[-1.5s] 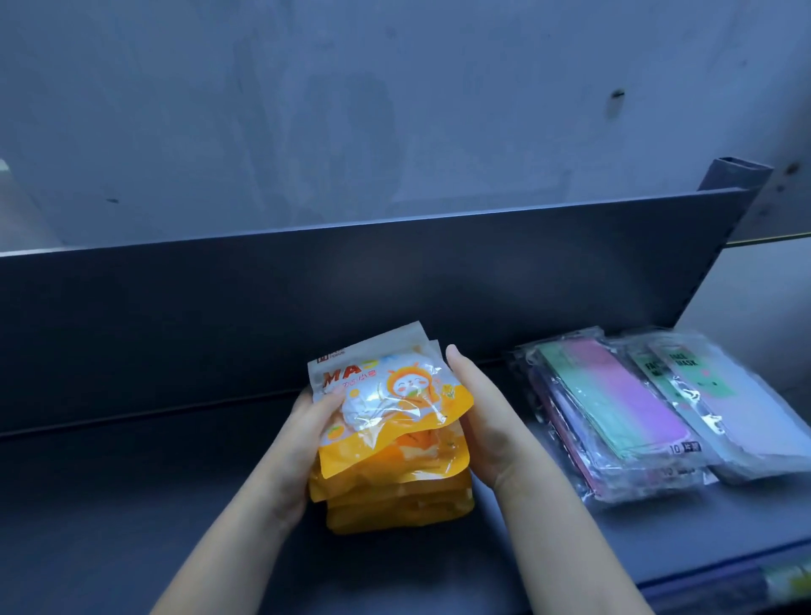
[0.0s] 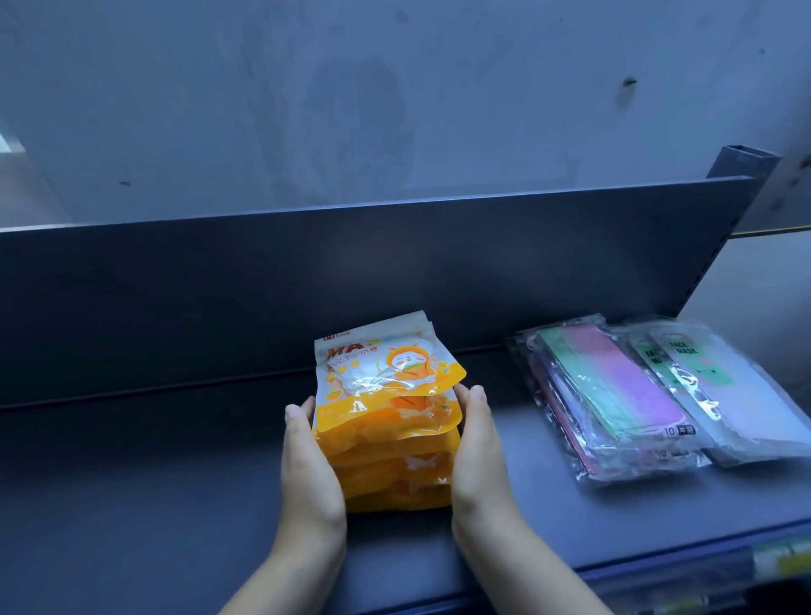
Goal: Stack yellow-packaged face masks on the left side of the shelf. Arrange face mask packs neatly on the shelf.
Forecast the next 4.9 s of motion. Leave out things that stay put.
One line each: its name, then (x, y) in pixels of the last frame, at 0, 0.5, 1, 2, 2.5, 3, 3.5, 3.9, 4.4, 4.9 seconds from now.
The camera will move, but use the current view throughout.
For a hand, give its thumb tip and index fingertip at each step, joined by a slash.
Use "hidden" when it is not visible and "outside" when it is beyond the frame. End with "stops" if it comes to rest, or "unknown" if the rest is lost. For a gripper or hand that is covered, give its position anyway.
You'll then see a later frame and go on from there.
stack of yellow face mask packs: (387, 408) (384, 391) (380, 388) (380, 395) (333, 397) stops
stack of pink-green face mask packs: (608, 396) (608, 396) (608, 396) (608, 396) (608, 396) (574, 380) (534, 399) (525, 398) stops
left hand: (284, 405)/(322, 388) (270, 403)/(302, 376) (332, 385)/(325, 361) (296, 378)/(299, 356) (527, 394)/(501, 344) (638, 420)/(613, 393) (538, 404)/(522, 375) (538, 393)/(498, 370) (524, 379)/(508, 365) (536, 383)/(483, 366)
right hand: (479, 382)/(450, 377) (476, 379)/(436, 374) (443, 354)/(436, 349) (454, 374)/(461, 340) (555, 386)/(546, 337) (635, 413)/(623, 383) (617, 390)/(599, 360) (600, 381)/(590, 355) (590, 370)/(576, 347) (585, 364)/(579, 342)

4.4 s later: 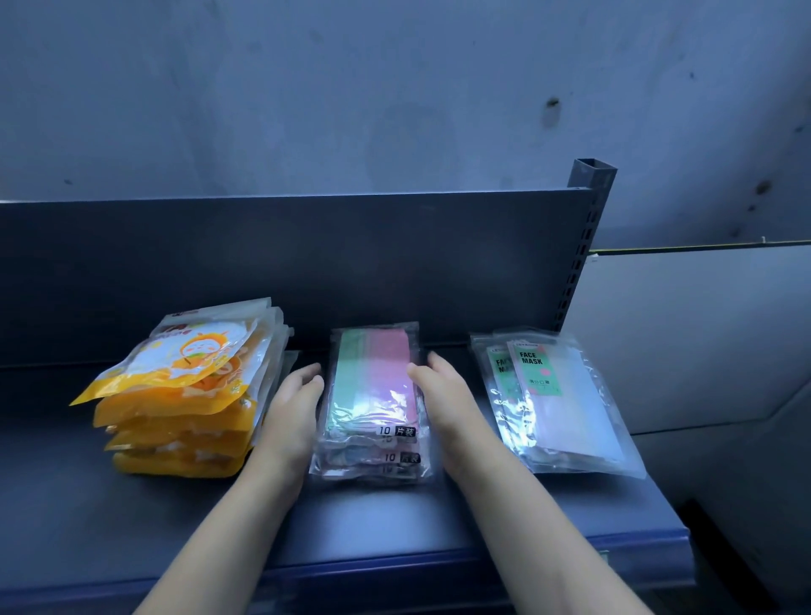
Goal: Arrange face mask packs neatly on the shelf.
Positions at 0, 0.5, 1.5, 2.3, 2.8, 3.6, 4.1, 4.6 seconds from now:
clear face mask packs with green labels: (555, 402) (555, 402) (555, 403) (520, 406) (525, 407) (518, 402) stops
left hand: (327, 372)/(329, 360) (338, 377)/(318, 362) (491, 382)/(462, 352) (509, 401)/(464, 363) (521, 402)/(473, 357) (497, 413)/(507, 377) (497, 405)/(460, 363) (495, 398)/(458, 358)
right hand: (408, 370)/(420, 350) (393, 362)/(420, 345) (513, 356)/(528, 333) (563, 385)/(555, 359) (561, 379)/(563, 366) (551, 381)/(561, 355) (542, 384)/(561, 354) (543, 380)/(558, 352)

